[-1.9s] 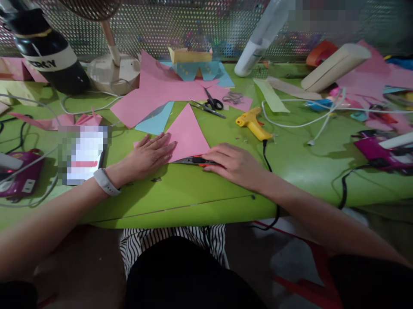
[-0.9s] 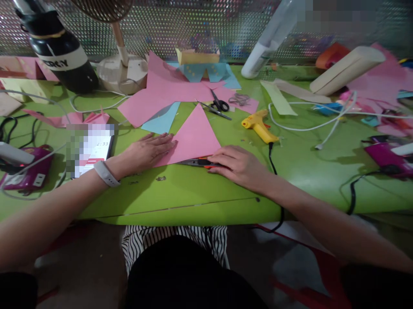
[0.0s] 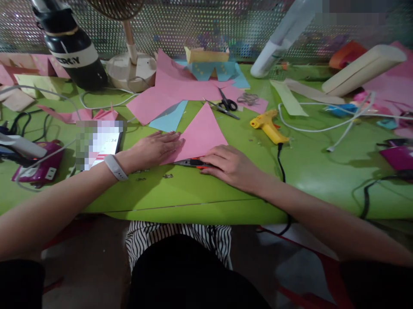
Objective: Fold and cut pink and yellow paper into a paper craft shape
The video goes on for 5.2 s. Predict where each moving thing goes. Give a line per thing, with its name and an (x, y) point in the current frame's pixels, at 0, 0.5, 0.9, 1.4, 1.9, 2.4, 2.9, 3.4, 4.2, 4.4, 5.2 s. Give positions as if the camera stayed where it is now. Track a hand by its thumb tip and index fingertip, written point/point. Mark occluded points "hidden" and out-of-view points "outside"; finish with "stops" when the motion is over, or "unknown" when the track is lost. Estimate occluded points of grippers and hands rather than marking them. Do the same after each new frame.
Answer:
pink paper triangle with folded edge: (202, 137) (203, 138) (200, 137) (201, 137) (196, 138) (202, 133) (203, 125) (202, 123) (186, 142) (188, 141) (194, 140)
plain pink paper triangle: hidden hidden hidden (185, 136) (168, 115) (152, 95) stops
orange utility knife: (196, 163) (192, 164) (197, 183) (209, 178) stops
left hand: (172, 152)/(184, 142) (173, 154)/(184, 143) (175, 156)/(180, 140) (177, 148)/(172, 139) unknown
right hand: (202, 172)/(199, 163) (195, 173)/(191, 165) (207, 191)/(201, 177) (205, 139)/(203, 123) (217, 153)/(205, 140) (223, 152)/(210, 142) (221, 139)/(215, 116) (226, 120)/(234, 128) (206, 154)/(195, 152) (206, 155)/(196, 153) (208, 153)/(207, 156)

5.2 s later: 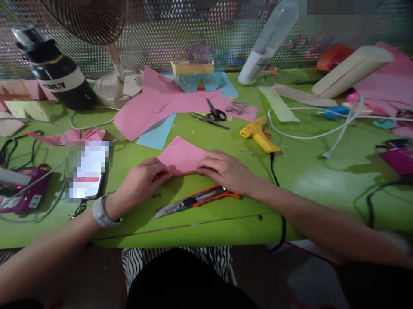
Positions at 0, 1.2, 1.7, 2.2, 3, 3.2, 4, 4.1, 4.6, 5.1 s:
left hand: (172, 174)/(171, 175) (190, 203)/(189, 166) (188, 205)/(186, 167) (189, 201)/(193, 164) (189, 205)/(193, 164) (188, 205)/(195, 166) (190, 208)/(192, 167) (190, 208)/(192, 167) (171, 209)/(176, 169) (144, 214)/(145, 175)
right hand: (196, 170)/(197, 172) (201, 169)/(210, 171) (201, 169)/(208, 171) (201, 166)/(209, 168) (215, 164)/(229, 166) (221, 163)/(238, 163) (199, 211)/(184, 167) (200, 211)/(184, 167) (228, 197)/(208, 163) (236, 195)/(222, 159)

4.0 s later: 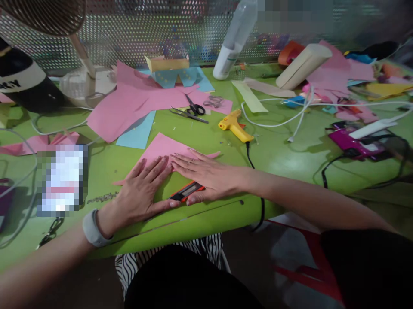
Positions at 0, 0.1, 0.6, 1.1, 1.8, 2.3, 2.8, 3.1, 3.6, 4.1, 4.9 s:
pink paper triangle with folded edge: (164, 152) (163, 152) (165, 156) (164, 160) (163, 155) (167, 157) (173, 160) (171, 157) (172, 154) (167, 160) (165, 162)
left hand: (177, 205)/(175, 165) (177, 205)/(176, 165) (158, 210)/(159, 168) (131, 220)/(127, 178) (165, 175)/(158, 179) (176, 179)/(158, 179) (178, 179)/(158, 179) (179, 180)/(166, 179) (190, 179)/(172, 179) (153, 187)/(134, 191) (143, 187)/(137, 176)
right hand: (186, 207)/(168, 166) (187, 207)/(168, 166) (212, 189)/(191, 159) (219, 186)/(204, 154) (170, 173)/(181, 172) (176, 179)/(188, 169) (220, 160)/(235, 153) (193, 169)/(206, 163) (190, 172)/(202, 164) (190, 171)/(205, 165) (196, 168)/(192, 164)

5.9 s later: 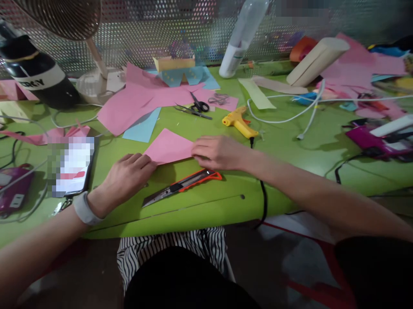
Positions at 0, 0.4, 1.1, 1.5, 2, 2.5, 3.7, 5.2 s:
left hand: (151, 169)/(153, 168) (146, 168)/(155, 167) (151, 159)/(149, 162) (150, 162)/(162, 152) (181, 186)/(175, 150) (181, 186)/(174, 152) (179, 182)/(179, 148) (179, 182)/(180, 148)
right hand: (196, 158)/(194, 160) (195, 158)/(193, 159) (193, 151)/(197, 155) (192, 152)/(195, 153) (192, 153)/(195, 155) (194, 152)/(197, 154) (207, 147)/(212, 147) (209, 147)/(211, 145)

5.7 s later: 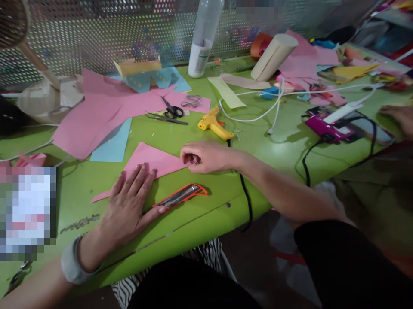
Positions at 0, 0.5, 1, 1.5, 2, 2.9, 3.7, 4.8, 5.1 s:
pink paper triangle with folded edge: (148, 163) (147, 166) (146, 168) (147, 170) (144, 173) (147, 171) (150, 167) (147, 174) (146, 174)
left hand: (163, 209)/(158, 171) (166, 212)/(157, 172) (166, 215)/(155, 175) (135, 232)/(122, 186) (137, 233)/(122, 186) (136, 234)/(122, 188) (156, 184)/(144, 197) (110, 203)/(86, 223) (96, 206)/(68, 227)
right hand: (191, 167)/(186, 166) (167, 171)/(182, 166) (165, 177)/(181, 165) (188, 168)/(200, 160) (155, 175)/(172, 167) (188, 177)/(205, 165) (163, 182)/(176, 177) (162, 185)/(176, 177) (162, 182)/(174, 175)

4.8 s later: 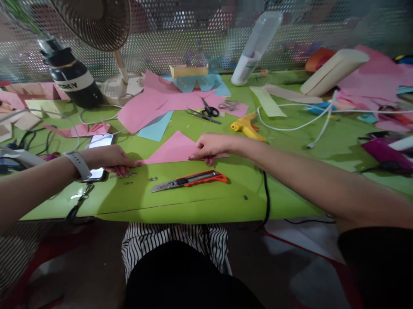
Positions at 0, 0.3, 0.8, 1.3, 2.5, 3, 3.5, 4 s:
pink paper triangle with folded edge: (178, 150) (177, 151) (177, 148) (180, 136) (179, 126) (172, 136) (172, 142) (172, 147)
left hand: (146, 163)/(127, 173) (137, 162)/(117, 171) (150, 170)/(134, 177) (159, 164)/(150, 171) (167, 143)/(164, 140) (173, 137)/(174, 142) (174, 141)/(170, 149) (173, 145)/(167, 154)
right hand: (188, 163)/(201, 159) (188, 161)/(200, 157) (177, 146)/(171, 131) (180, 127)/(190, 120) (198, 151)/(186, 142) (197, 157)/(186, 149) stops

